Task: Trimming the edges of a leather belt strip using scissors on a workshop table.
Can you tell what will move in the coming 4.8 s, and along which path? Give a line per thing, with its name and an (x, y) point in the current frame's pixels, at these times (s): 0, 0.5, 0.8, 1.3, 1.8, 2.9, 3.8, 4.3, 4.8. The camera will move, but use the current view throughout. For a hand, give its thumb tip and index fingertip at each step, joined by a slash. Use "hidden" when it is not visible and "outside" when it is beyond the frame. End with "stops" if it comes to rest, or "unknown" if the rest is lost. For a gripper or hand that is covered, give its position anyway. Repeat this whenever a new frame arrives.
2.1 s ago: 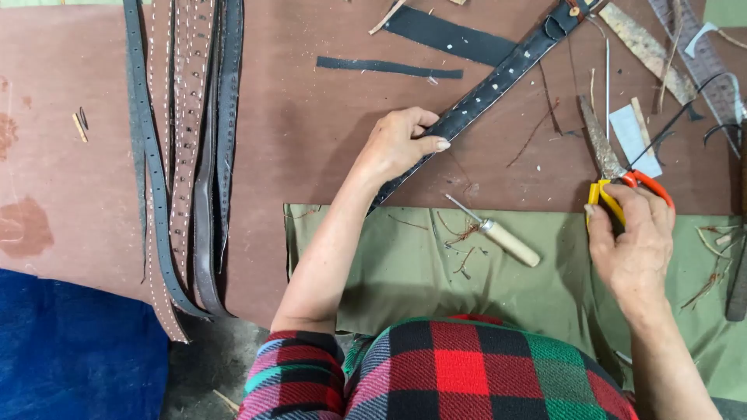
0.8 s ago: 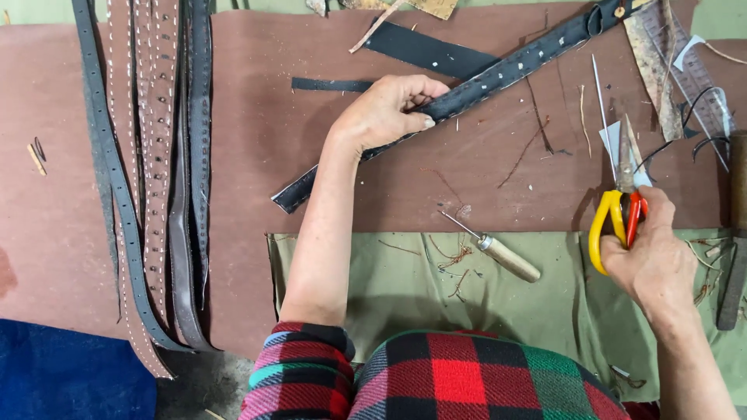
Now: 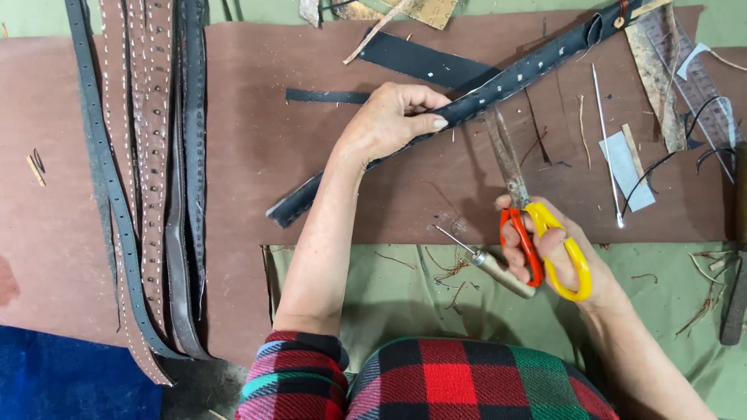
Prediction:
scissors with red and yellow handles: (522, 205) (507, 202) (506, 200) (507, 198) (509, 195) (512, 196) (505, 196) (504, 199) (508, 193)
left hand: (446, 124)/(455, 105) (445, 122)/(459, 102) (440, 125)/(457, 117) (443, 125)/(457, 119) (442, 119)/(449, 127) (441, 106)/(446, 117) (444, 107)/(453, 115) (444, 109)/(448, 117) (445, 114)/(450, 123)
right hand: (558, 228)/(510, 216) (564, 203)/(497, 235) (554, 213)/(483, 206) (558, 202)/(482, 211) (524, 198)/(488, 215) (524, 199)/(488, 212) (549, 193)/(480, 212) (546, 197)/(478, 212) (518, 198)/(487, 210)

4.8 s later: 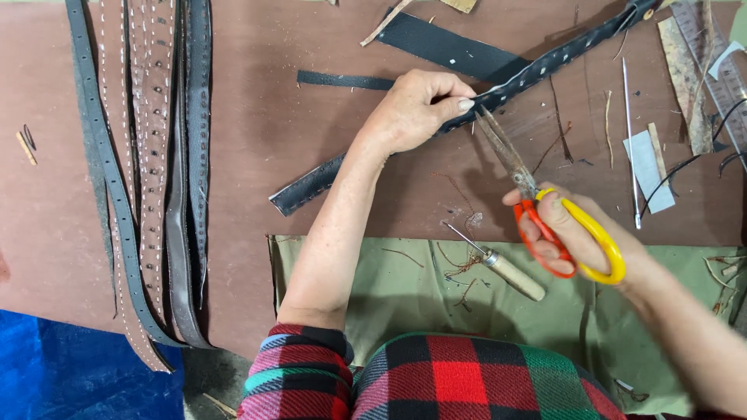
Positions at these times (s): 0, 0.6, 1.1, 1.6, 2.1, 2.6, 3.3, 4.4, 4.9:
scissors with red and yellow handles: (529, 190) (543, 172) (524, 184) (525, 179) (521, 186) (522, 184) (531, 178) (534, 202) (530, 196)
left hand: (468, 104)/(472, 114) (461, 101)/(462, 116) (464, 93)/(467, 109) (465, 89)/(470, 102) (466, 90)/(471, 101) (467, 92)/(463, 111) (476, 104)/(462, 121) stops
right hand: (541, 196)/(504, 206) (521, 212)/(573, 182) (525, 183)/(501, 202) (515, 211)/(515, 187) (520, 197)/(500, 198) (506, 203)/(505, 202) (505, 196)/(513, 200) (542, 206)/(510, 219) (525, 207)/(513, 213)

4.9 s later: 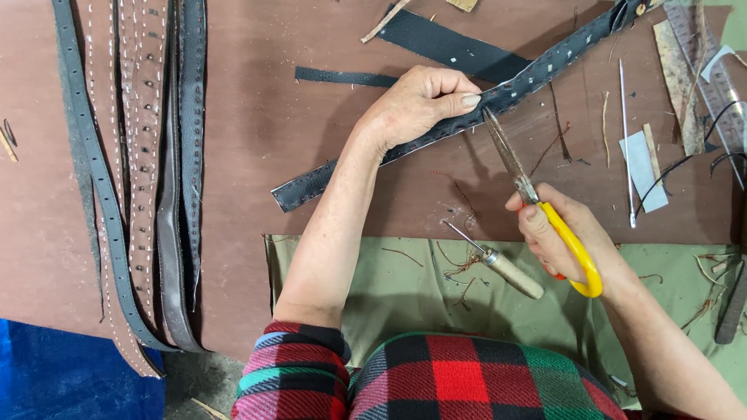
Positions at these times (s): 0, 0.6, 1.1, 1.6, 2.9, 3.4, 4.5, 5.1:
left hand: (478, 101)/(471, 115) (477, 100)/(455, 116) (473, 101)/(456, 117) (474, 103)/(461, 119) (475, 91)/(475, 105) (475, 88)/(477, 100) (476, 94)/(474, 109) (479, 89)/(484, 101)
right hand: (524, 206)/(510, 212) (527, 201)/(511, 209) (503, 213)/(525, 204) (501, 207)/(534, 210) (512, 202)/(514, 202) (506, 194)/(516, 204) (521, 197)/(520, 208) (513, 200)/(517, 199)

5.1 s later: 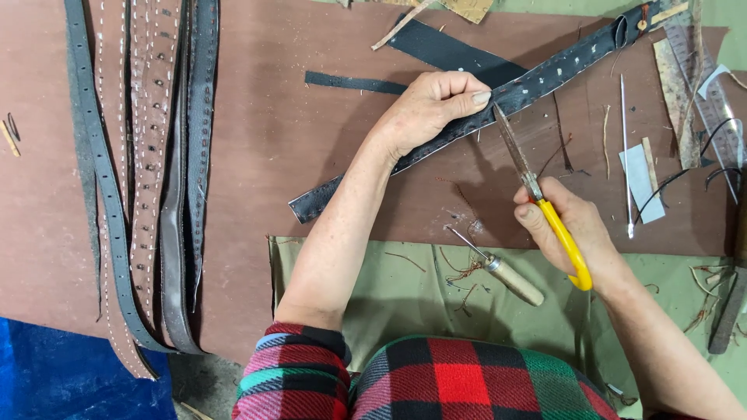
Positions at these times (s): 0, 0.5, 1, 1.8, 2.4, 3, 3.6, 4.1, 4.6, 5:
black leather belt with white hole marks: (488, 107) (488, 106) (488, 105) (489, 104) (506, 111) (520, 110) (519, 92) (523, 92) stops
scissors with red and yellow handles: (535, 190) (533, 190) (534, 190) (533, 191) (533, 204) (527, 207) (531, 194) (526, 200) (533, 202) (535, 202)
left hand: (489, 97)/(493, 109) (489, 98)/(496, 106) (488, 95)/(491, 106) (487, 96)/(489, 108) (503, 102)/(510, 104) (519, 95)/(524, 100) (511, 97)/(520, 86) (515, 100)/(517, 71) stops
right hand: (518, 207)/(521, 207) (505, 209)/(517, 206) (509, 207)/(520, 207) (506, 206)/(519, 209) (545, 202)/(505, 217) (543, 209)/(498, 217) (551, 193)/(497, 202) (561, 198)/(491, 208) (572, 195)/(497, 209) (571, 195)/(498, 211)

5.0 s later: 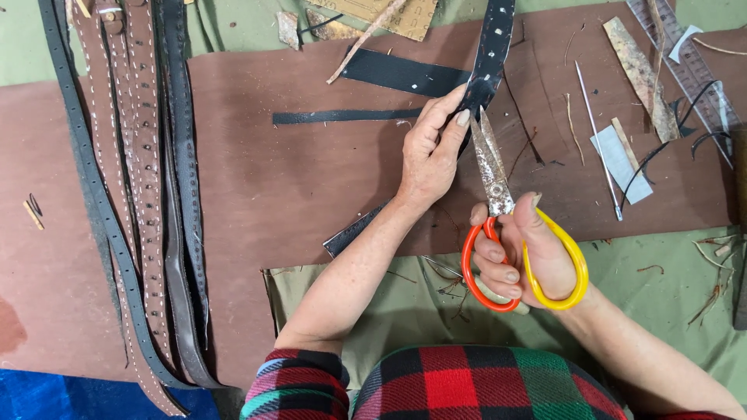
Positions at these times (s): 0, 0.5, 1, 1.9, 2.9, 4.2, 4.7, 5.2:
black leather belt with white hole marks: (474, 103) (476, 103) (475, 102) (471, 100) (473, 105) (478, 130) (476, 140) (476, 144)
scissors with red and yellow handles: (501, 204) (493, 208) (487, 203) (486, 197) (495, 201) (554, 210) (557, 213) (555, 216)
left hand: (464, 115)/(463, 84) (464, 114)/(464, 84) (463, 111)/(460, 80) (461, 115)/(449, 82) (467, 115)/(452, 86) (470, 143)/(484, 126) (467, 152)/(481, 144) (464, 156)/(481, 148)
right hand: (533, 193)/(469, 217) (523, 199)/(463, 215) (494, 199)/(458, 211) (484, 206)/(463, 212) (476, 205)/(469, 216) (586, 206)/(531, 238) (574, 214)/(538, 239) (552, 233)/(536, 243)

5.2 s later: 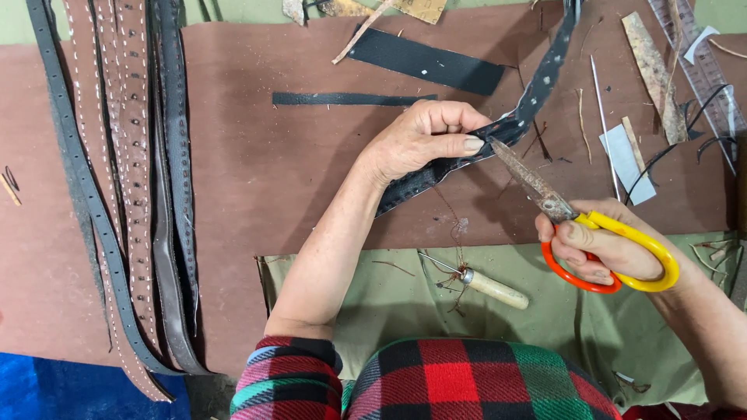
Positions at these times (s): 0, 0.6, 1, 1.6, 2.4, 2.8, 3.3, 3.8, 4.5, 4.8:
black leather belt with white hole marks: (493, 134) (493, 143) (493, 150) (493, 163) (493, 172) (492, 172) (494, 160) (494, 146) (479, 140) (504, 155)
scissors with red and yellow handles: (564, 212) (579, 213) (586, 210) (587, 214) (580, 222) (571, 226) (567, 224) (570, 219) (617, 189) (626, 193)
left hand: (480, 146)/(496, 139) (479, 153)/(497, 143) (481, 149)/(491, 155) (476, 160)/(482, 169) (478, 167)/(482, 178) (476, 166)/(484, 177) (478, 156)/(487, 166) (482, 142)/(486, 154) (477, 107)/(484, 96) (498, 132)/(502, 108)
right hand: (560, 230)/(542, 239) (572, 235)/(559, 239) (593, 224)/(565, 237) (588, 229)/(568, 241) (574, 246)/(556, 243) (567, 248)/(558, 256) (577, 226)/(551, 256) (576, 243)/(547, 238) (567, 233)/(632, 164) (573, 232)/(638, 166)

